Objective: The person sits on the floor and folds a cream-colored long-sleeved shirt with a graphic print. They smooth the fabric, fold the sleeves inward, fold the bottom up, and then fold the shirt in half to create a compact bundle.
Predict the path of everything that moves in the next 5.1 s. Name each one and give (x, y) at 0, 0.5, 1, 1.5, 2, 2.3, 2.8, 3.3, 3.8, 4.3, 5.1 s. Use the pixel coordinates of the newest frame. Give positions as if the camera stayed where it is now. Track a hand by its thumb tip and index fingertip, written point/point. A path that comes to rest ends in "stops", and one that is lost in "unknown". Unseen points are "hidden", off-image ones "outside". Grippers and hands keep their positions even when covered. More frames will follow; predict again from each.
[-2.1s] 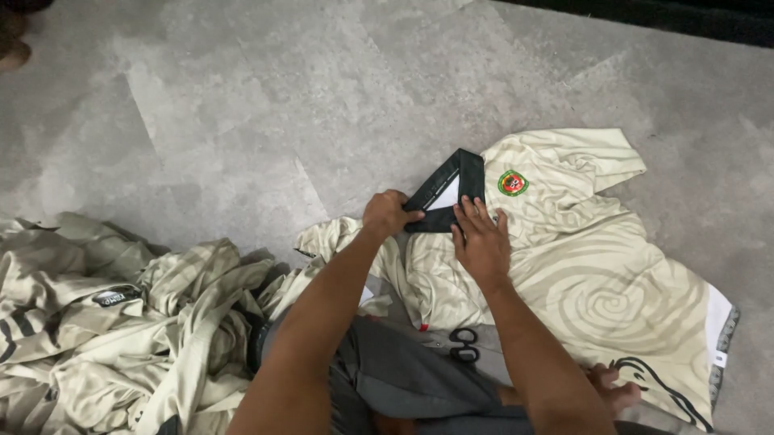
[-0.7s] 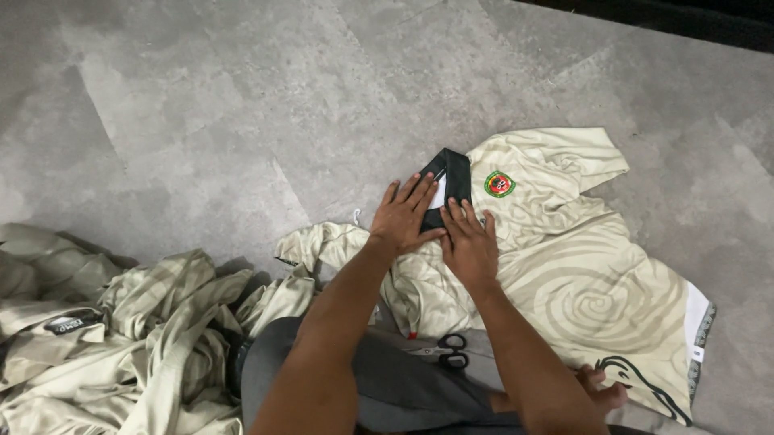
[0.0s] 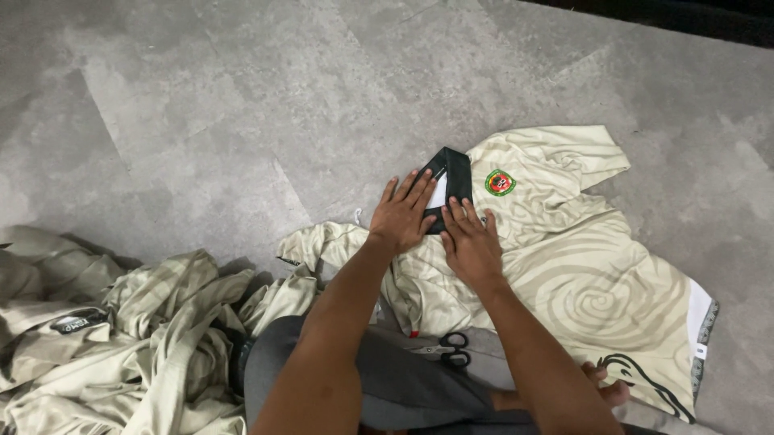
cream long-sleeved polo shirt with dark collar and graphic print: (547, 257) (546, 257) (546, 265) (534, 262) (502, 225) (497, 217) (492, 224) (489, 229) (498, 241) (496, 243) (506, 237)
left hand: (436, 217)/(434, 182) (435, 217)/(433, 181) (436, 210)/(431, 179) (471, 305)/(495, 270) (446, 274)/(436, 217) (462, 288)/(455, 238) (430, 297)/(432, 290) (418, 303)/(427, 297) (435, 322)/(436, 294) (401, 298)/(398, 285) (377, 268)/(379, 237)
right hand: (441, 231)/(441, 207) (445, 227)/(442, 205) (478, 249)/(478, 219) (598, 345)/(607, 312) (580, 315)/(586, 273) (616, 302)/(624, 291) (616, 312)/(632, 298) (622, 296)/(618, 286) (649, 323)/(650, 321) (665, 334)/(659, 325) (695, 311)/(691, 307)

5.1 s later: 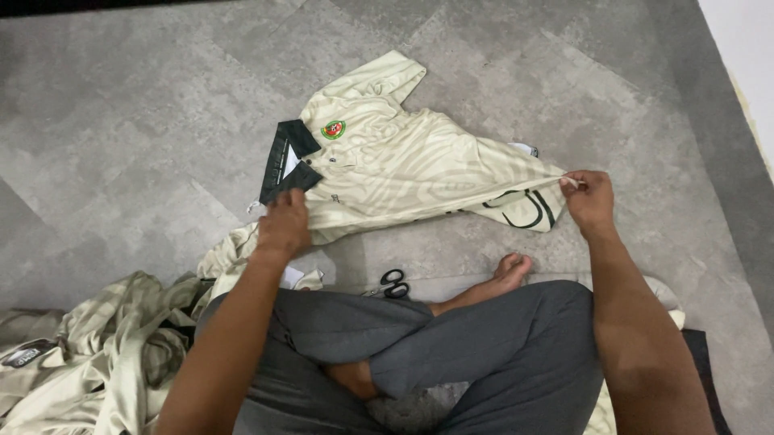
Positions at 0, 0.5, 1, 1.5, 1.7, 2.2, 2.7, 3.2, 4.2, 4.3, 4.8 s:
cream long-sleeved polo shirt with dark collar and graphic print: (399, 172) (397, 167) (396, 193) (396, 199) (394, 196) (393, 198) (404, 225) (402, 186) (404, 158) stops
left hand: (304, 234)/(298, 208) (285, 174)/(296, 175) (333, 256)/(328, 247) (324, 223)/(309, 191) (306, 192)/(290, 183) (331, 212)/(289, 188) (328, 258)/(328, 243) (310, 164)/(313, 137) (320, 243)/(304, 247) (318, 240)/(306, 246) (313, 204)/(300, 203)
right hand: (562, 178)/(560, 177) (567, 146)/(552, 165) (531, 187)/(529, 198) (537, 185)/(557, 160) (538, 179)/(539, 170) (519, 203)/(511, 203) (542, 220)/(516, 216) (521, 152)/(514, 141) (515, 196)/(545, 170) (513, 205)/(540, 178) (522, 211)/(539, 208)

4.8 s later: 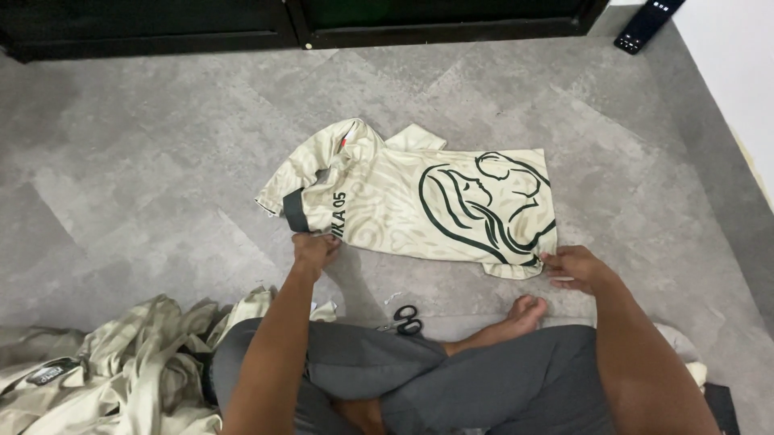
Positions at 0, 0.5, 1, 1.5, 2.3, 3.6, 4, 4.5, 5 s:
cream long-sleeved polo shirt with dark collar and graphic print: (420, 203) (421, 202) (424, 199) (433, 192) (433, 200) (456, 221) (455, 224) (469, 235) (470, 239)
left hand: (331, 239)/(318, 238) (303, 221)/(309, 212) (322, 225)/(318, 205) (349, 224)/(339, 206) (325, 207)/(327, 213) (373, 264)/(365, 265) (383, 244)/(372, 265) (385, 286)/(383, 273) (400, 288)/(396, 281)
right hand: (536, 255)/(552, 253) (555, 232)/(558, 227) (523, 256)/(557, 226) (530, 237)/(576, 211) (546, 257)/(554, 245) (453, 239)/(458, 216) (437, 249)/(437, 221) (444, 254)/(444, 216) (455, 241)/(460, 212)

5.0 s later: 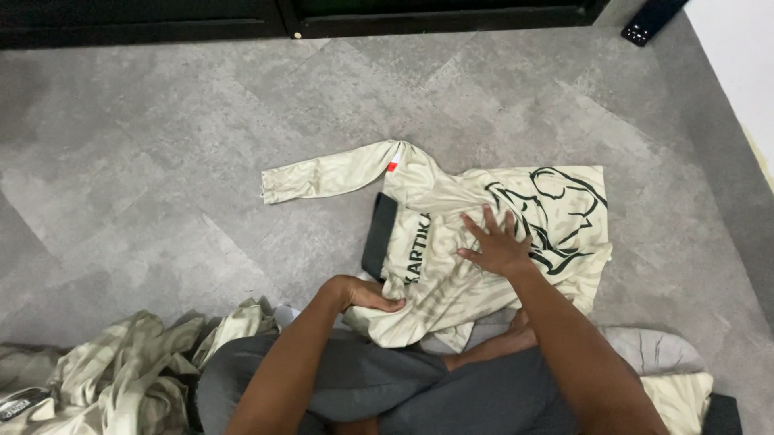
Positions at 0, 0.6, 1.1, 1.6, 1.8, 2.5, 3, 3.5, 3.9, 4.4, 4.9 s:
left hand: (401, 296)/(396, 286) (385, 251)/(373, 238) (361, 248)/(348, 247) (378, 251)/(372, 242) (360, 258)/(360, 244) (370, 249)/(362, 241) (377, 226)/(374, 234) (374, 234)/(367, 220) (389, 251)/(394, 236) (390, 248)/(391, 239) (399, 253)/(397, 247)
right hand: (459, 248)/(464, 216) (451, 247)/(457, 213) (445, 261)/(446, 221) (447, 263)/(448, 223) (447, 263)/(447, 223) (394, 284)/(392, 238) (358, 292)/(376, 243) (425, 246)/(436, 228) (412, 249)/(420, 218) (410, 248)/(419, 244) (410, 246)/(415, 244)

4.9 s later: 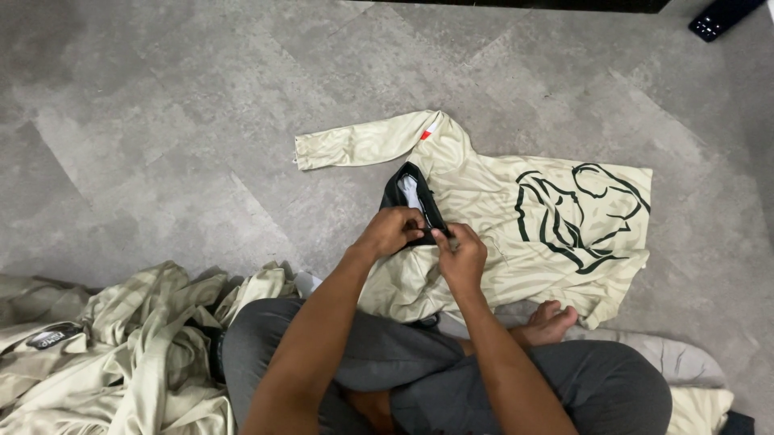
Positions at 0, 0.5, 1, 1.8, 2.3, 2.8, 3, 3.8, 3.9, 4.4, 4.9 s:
cream long-sleeved polo shirt with dark collar and graphic print: (501, 231) (500, 232) (499, 231) (501, 231) (496, 232) (488, 231) (484, 229) (481, 229) stops
left hand: (423, 236)/(422, 229) (424, 237)/(423, 231) (389, 190)/(394, 167) (364, 173)/(382, 176) (363, 183)/(365, 187) (360, 170)/(355, 174) (359, 172)/(353, 175) (338, 217)/(322, 193) (335, 217)/(318, 193) (358, 225)/(350, 218) (398, 242)/(385, 232)
right hand: (436, 230)/(441, 228) (441, 229)/(441, 240) (422, 236)/(422, 230) (388, 252)/(388, 252) (378, 262)/(379, 261) (366, 260)/(366, 261) (369, 258)/(368, 257) (394, 247)/(412, 213) (392, 251)/(409, 213) (379, 263)/(396, 228) (415, 238)/(425, 210)

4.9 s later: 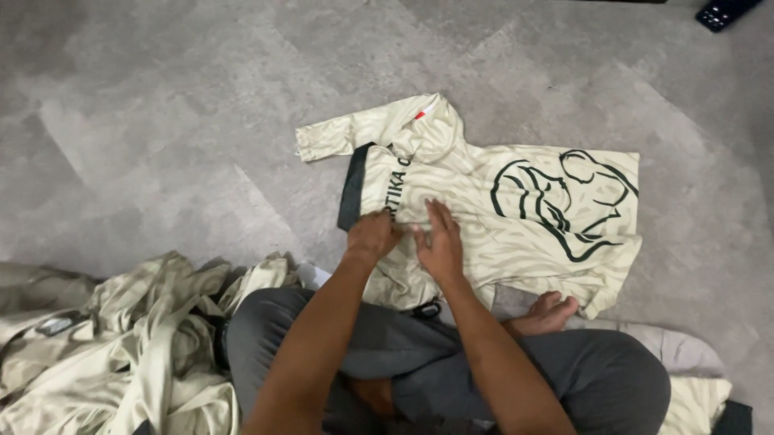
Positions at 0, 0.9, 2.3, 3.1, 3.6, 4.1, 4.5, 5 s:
cream long-sleeved polo shirt with dark collar and graphic print: (476, 215) (462, 213) (464, 206) (469, 210) (470, 208) (465, 214) (462, 217) (469, 209)
left hand: (399, 231)/(386, 222) (401, 247)/(390, 228) (435, 287)/(428, 269) (420, 288)/(427, 264) (409, 262)/(413, 240) (393, 292)/(401, 284) (406, 215)/(403, 203) (413, 136)/(388, 127)
right hand: (415, 227)/(426, 200) (486, 223)/(483, 215) (483, 236)/(485, 234) (586, 293)/(627, 263) (597, 260)/(615, 236) (597, 283)/(600, 288) (606, 253)/(614, 254) (608, 174)/(628, 161)

